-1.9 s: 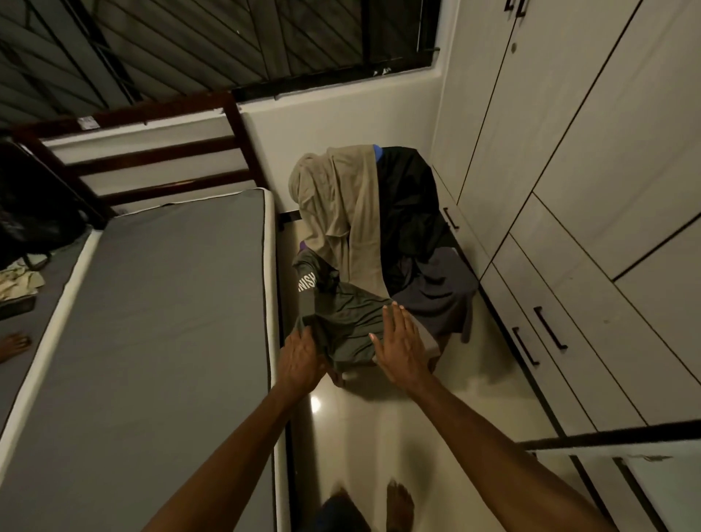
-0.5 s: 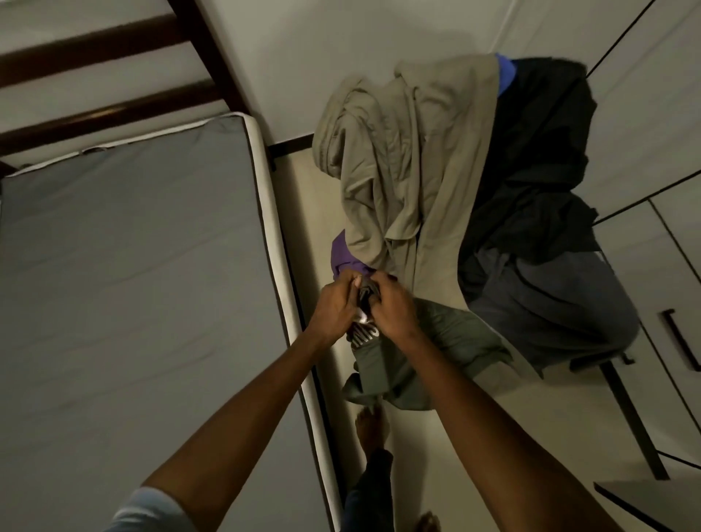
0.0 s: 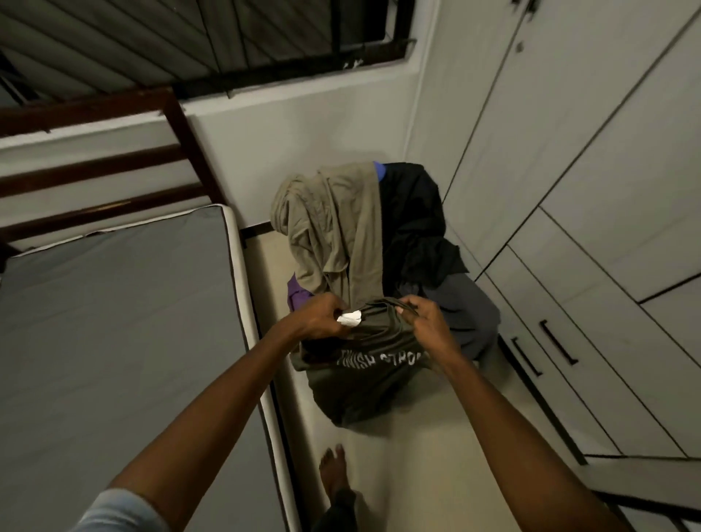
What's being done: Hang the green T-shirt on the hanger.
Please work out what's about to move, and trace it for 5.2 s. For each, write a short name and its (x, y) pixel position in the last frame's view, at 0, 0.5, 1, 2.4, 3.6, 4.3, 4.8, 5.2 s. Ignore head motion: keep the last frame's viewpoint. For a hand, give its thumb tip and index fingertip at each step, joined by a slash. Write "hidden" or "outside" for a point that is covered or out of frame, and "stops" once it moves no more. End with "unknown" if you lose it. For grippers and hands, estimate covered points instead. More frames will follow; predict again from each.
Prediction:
green FINISH STRONG T-shirt: (364, 362) (503, 423) outside outside outside outside outside outside
left hand: (350, 337)/(344, 328) (455, 347)/(443, 366) (568, 399)/(552, 402) outside outside outside outside outside
right hand: (400, 312)/(396, 313) (589, 368)/(575, 368) outside unknown

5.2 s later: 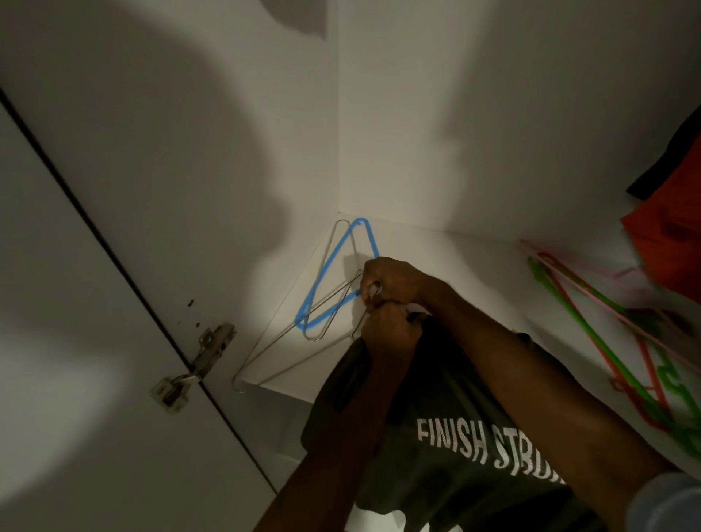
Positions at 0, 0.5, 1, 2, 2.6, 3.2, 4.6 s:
silver wire hanger: (307, 324) (344, 274) (407, 237) (479, 310) (507, 328) (495, 332) (476, 340)
left hand: (412, 320)/(395, 308) (431, 312)/(418, 314) (429, 305)/(416, 321) (420, 294)/(415, 308) (410, 298)/(404, 300) (410, 308)/(408, 302) (421, 305)/(407, 311)
right hand: (371, 306)/(367, 301) (396, 275)/(388, 270) (463, 254)/(461, 252) (515, 331)/(514, 325) (566, 371)/(530, 338) (528, 354)/(509, 345) (473, 315)/(492, 333)

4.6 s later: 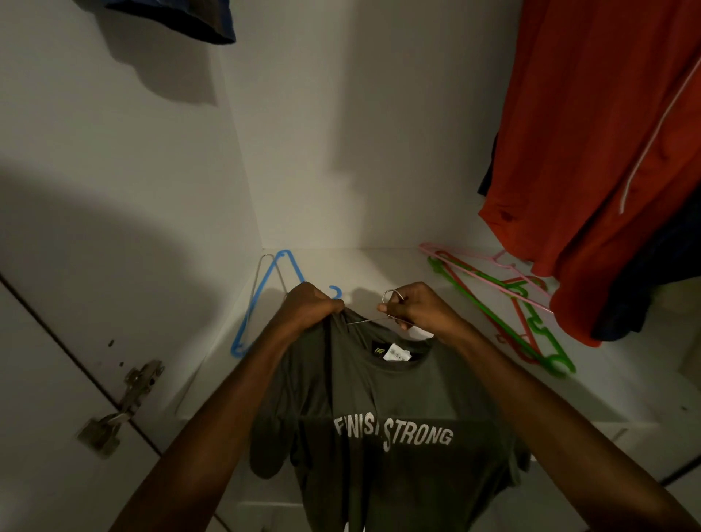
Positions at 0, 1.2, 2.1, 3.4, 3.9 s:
green FINISH STRONG T-shirt: (386, 426) (395, 459) (414, 418) outside outside
silver wire hanger: (381, 326) (388, 333) (438, 197) outside outside
left hand: (337, 309)/(325, 317) (315, 337)/(317, 322) (283, 213)/(283, 215) outside outside
right hand: (378, 307)/(394, 318) (458, 336)/(449, 333) (619, 195)/(635, 220) outside unknown

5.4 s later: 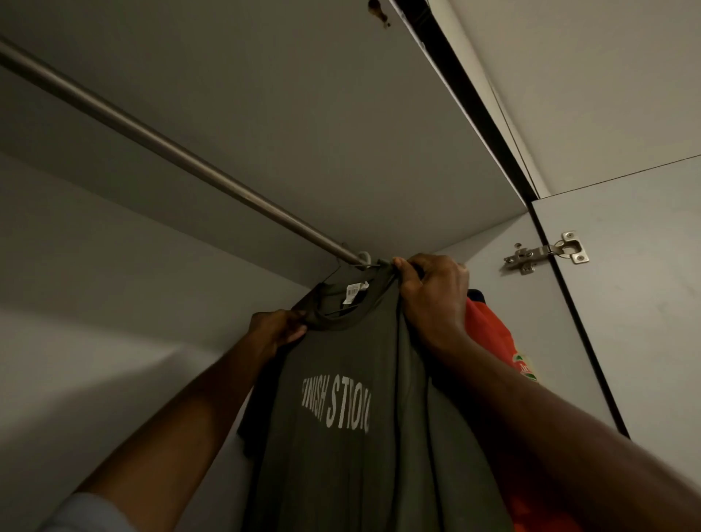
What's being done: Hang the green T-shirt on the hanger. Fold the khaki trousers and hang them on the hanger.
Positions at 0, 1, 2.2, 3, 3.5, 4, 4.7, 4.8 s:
green FINISH STRONG T-shirt: (356, 411) (401, 499) outside hidden hidden hidden hidden hidden
silver wire hanger: (340, 274) (378, 274) hidden hidden hidden hidden hidden hidden
left hand: (305, 319)/(301, 318) (262, 381)/(251, 387) unknown
right hand: (401, 257)/(399, 278) (440, 314)/(460, 295) unknown

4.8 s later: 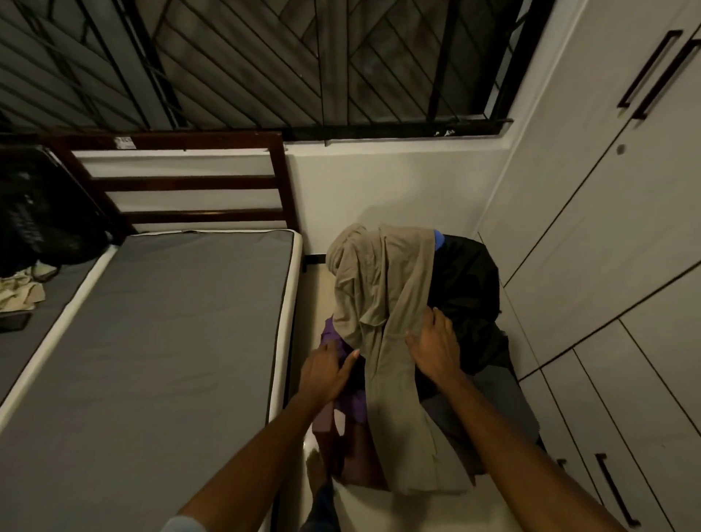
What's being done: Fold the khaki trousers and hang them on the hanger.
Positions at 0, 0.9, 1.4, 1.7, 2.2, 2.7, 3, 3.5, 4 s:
khaki trousers: (387, 324) (385, 310) (387, 322) (401, 366) (421, 406) (423, 470) (424, 489) outside outside
left hand: (359, 348)/(347, 350) (359, 228)/(356, 230) (410, 252)/(411, 247) (444, 308)/(449, 297) (375, 421)/(383, 403) (294, 497)/(287, 483) (251, 513)/(255, 509) outside outside
right hand: (407, 334)/(427, 313) (394, 228)/(391, 234) (407, 231)/(426, 217) (414, 278)/(412, 272) (495, 367)/(509, 381) (574, 509)/(578, 513) outside outside outside

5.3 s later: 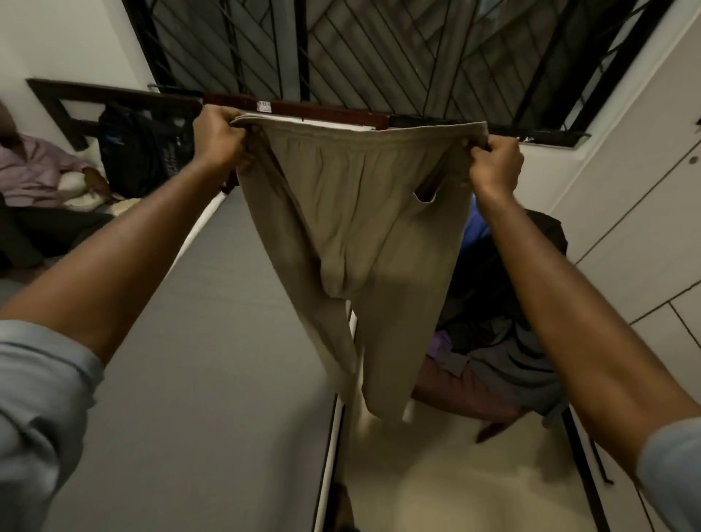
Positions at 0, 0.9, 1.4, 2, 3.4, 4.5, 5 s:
khaki trousers: (356, 252) (209, 267) (227, 469) (226, 477) (234, 464) (206, 426) (211, 422)
left hand: (241, 123)/(252, 120) (105, 283)/(111, 274) outside outside outside outside outside
right hand: (469, 143)/(463, 148) (307, 290)/(307, 299) outside outside (340, 402)/(343, 398) (294, 310)/(302, 310) (256, 371)/(261, 371)

